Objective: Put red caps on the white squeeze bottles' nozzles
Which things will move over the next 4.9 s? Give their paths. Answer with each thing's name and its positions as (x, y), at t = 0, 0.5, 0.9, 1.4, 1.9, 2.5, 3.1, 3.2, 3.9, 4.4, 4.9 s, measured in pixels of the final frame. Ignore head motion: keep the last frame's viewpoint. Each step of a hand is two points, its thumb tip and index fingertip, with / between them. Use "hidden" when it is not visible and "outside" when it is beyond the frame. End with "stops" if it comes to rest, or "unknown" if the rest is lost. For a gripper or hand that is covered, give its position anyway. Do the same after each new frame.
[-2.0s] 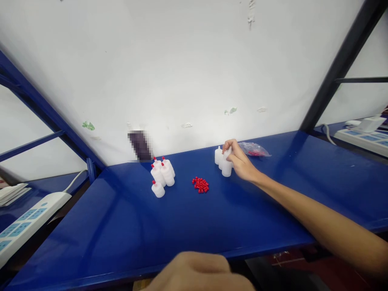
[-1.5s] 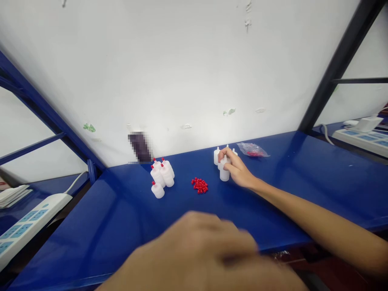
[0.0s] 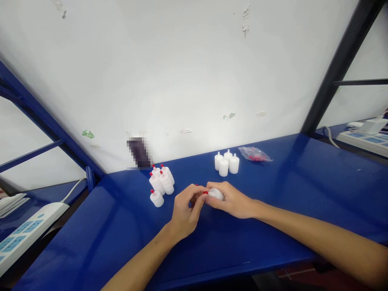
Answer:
white squeeze bottle nozzle top: (215, 194) (219, 200) (148, 179) (150, 198) (138, 235) (147, 186) (155, 193) (154, 192) (156, 194) stops
white squeeze bottle nozzle top: hidden hidden (220, 193) (218, 192) (216, 194) (219, 193) (218, 194) (219, 194) (219, 188) (218, 184) (216, 196)
left hand: (204, 196)/(209, 193) (218, 205)/(223, 205) (152, 176)/(152, 178) (152, 187)/(148, 183) (140, 220)/(134, 217) (148, 187)/(147, 182) (153, 194)/(151, 192) (151, 191)/(150, 190) (171, 208)/(170, 207) (194, 189)/(196, 187) (206, 199)/(210, 199)
right hand: (204, 203)/(212, 202) (209, 201)/(222, 214) (206, 199)/(217, 202) (211, 190)/(216, 199) (209, 193)/(213, 200) (207, 196)/(214, 200) (206, 198)/(213, 203) (206, 199)/(213, 203) (208, 189)/(213, 194) (207, 187)/(212, 188) (209, 199)/(213, 202)

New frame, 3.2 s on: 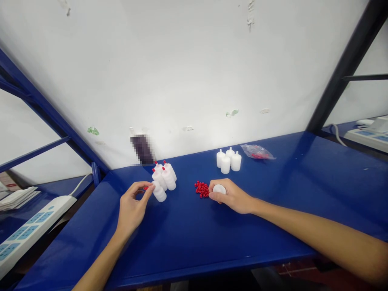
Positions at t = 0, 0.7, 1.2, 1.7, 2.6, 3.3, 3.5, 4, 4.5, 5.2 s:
white squeeze bottle nozzle top: (219, 190) (220, 184) (219, 181) (217, 192) (219, 197) (156, 182) (156, 184) stops
white squeeze bottle nozzle top: hidden hidden hidden hidden hidden hidden hidden (222, 184) (219, 188) (218, 197)
left hand: (154, 187)/(152, 186) (173, 203)/(171, 202) (195, 185)/(197, 183) (207, 195)/(211, 195) (213, 202)/(217, 201) (156, 178)/(152, 180) (154, 178)/(150, 179) (196, 194)/(197, 195) (196, 190)/(198, 189) (207, 201)/(211, 201)
right hand: (207, 195)/(214, 199) (209, 186)/(214, 190) (208, 184)/(213, 185) (209, 195)/(214, 198) (207, 198)/(219, 205) (209, 185)/(220, 196) (209, 185)/(221, 195) (210, 181)/(218, 193) (207, 186)/(214, 195) (204, 200)/(217, 204)

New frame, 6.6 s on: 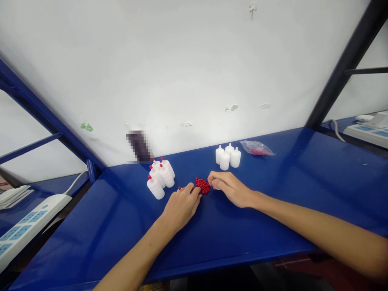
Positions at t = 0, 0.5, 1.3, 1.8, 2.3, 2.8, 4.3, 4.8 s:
white squeeze bottle nozzle top: (217, 185) (219, 189) (201, 186) (190, 184) (181, 189) (181, 189) (178, 188) (178, 188)
left hand: (198, 196)/(198, 194) (201, 197)/(203, 193) (210, 203)/(215, 196) (185, 185)/(185, 188) (181, 185)/(179, 187) (187, 186)/(183, 182) (197, 196)/(199, 196) (207, 198)/(209, 197)
right hand: (212, 180)/(214, 189) (215, 182)/(219, 196) (212, 203)/(222, 207) (208, 185)/(210, 189) (214, 187)/(213, 185) (214, 190)/(211, 191) (217, 182)/(223, 194) (214, 196)/(221, 204)

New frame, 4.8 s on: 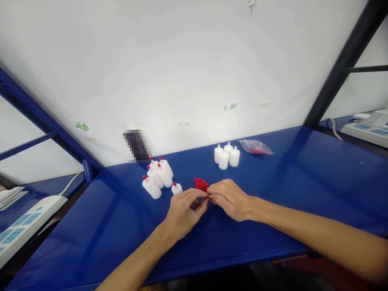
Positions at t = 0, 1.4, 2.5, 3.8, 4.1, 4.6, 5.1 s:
white squeeze bottle nozzle top: (177, 191) (178, 192) (166, 190) stops
white squeeze bottle nozzle top: (176, 188) (177, 189) (165, 186) stops
white squeeze bottle nozzle top: hidden (225, 183) (215, 180) (243, 138) (235, 142) (234, 144) (234, 156)
white squeeze bottle: (234, 158) (234, 158) (234, 158) (234, 158) (234, 158) (234, 157) (234, 170)
left hand: (206, 198)/(208, 198) (175, 179)/(169, 182) (195, 192)/(197, 189) (198, 193)/(199, 192) (197, 191)/(199, 190) (197, 189)/(199, 188) (198, 191)/(202, 187)
right hand: (213, 196)/(220, 204) (209, 189)/(214, 189) (216, 177)/(210, 185) (243, 145)/(242, 135) (236, 147)/(235, 140) (234, 149)/(235, 143) (232, 159)/(232, 159)

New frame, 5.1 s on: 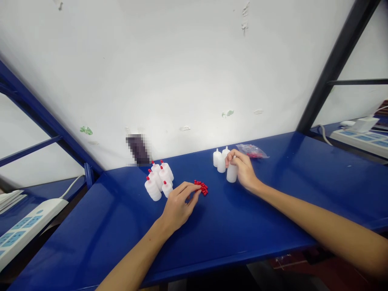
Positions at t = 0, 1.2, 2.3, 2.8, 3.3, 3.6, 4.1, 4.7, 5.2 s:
white squeeze bottle nozzle top: (232, 160) (219, 180) hidden (157, 175) (160, 177) (167, 184) stops
white squeeze bottle: (232, 172) (219, 193) (223, 202) (219, 191) (219, 195) (216, 193) (214, 186) (214, 189) (215, 194)
left hand: (198, 192)/(203, 189) (222, 178)/(223, 178) (222, 190)/(225, 193) (165, 170)/(165, 169) (164, 176)/(164, 174) (194, 192)/(195, 193) (196, 196)/(199, 197) (196, 196)/(203, 196) (209, 198)/(211, 198)
right hand: (230, 162)/(230, 163) (216, 182)/(214, 183) (215, 186)/(222, 209) (203, 201)/(215, 201) (211, 187)/(210, 199) (207, 198)/(206, 196) (207, 188)/(205, 186) (207, 193)/(211, 194) (204, 195)/(214, 203)

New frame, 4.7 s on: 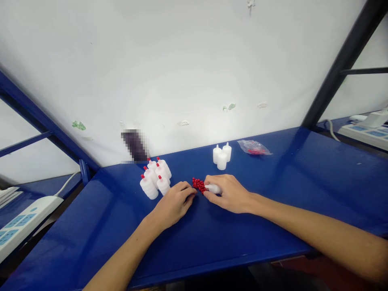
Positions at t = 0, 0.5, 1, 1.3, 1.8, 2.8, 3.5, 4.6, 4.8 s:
white squeeze bottle: (213, 188) (213, 194) (190, 189) (152, 176) (152, 176) (161, 181) stops
white squeeze bottle nozzle top: hidden hidden hidden (216, 188) (213, 192) (221, 177) (214, 195) (149, 212) hidden
left hand: (193, 196)/(200, 195) (206, 199)/(209, 198) (184, 185)/(185, 185) (159, 172)/(156, 170) (158, 171)/(156, 169) (203, 200)/(206, 196) (207, 193)/(207, 192) (150, 212)/(147, 201) (166, 222)/(169, 222)
right hand: (205, 192)/(209, 193) (202, 196)/(212, 203) (205, 188)/(207, 198) (201, 191)/(212, 197) (209, 186)/(213, 199) (205, 185)/(216, 182) (207, 186)/(215, 199) (207, 192)/(205, 191) (207, 191)/(204, 190)

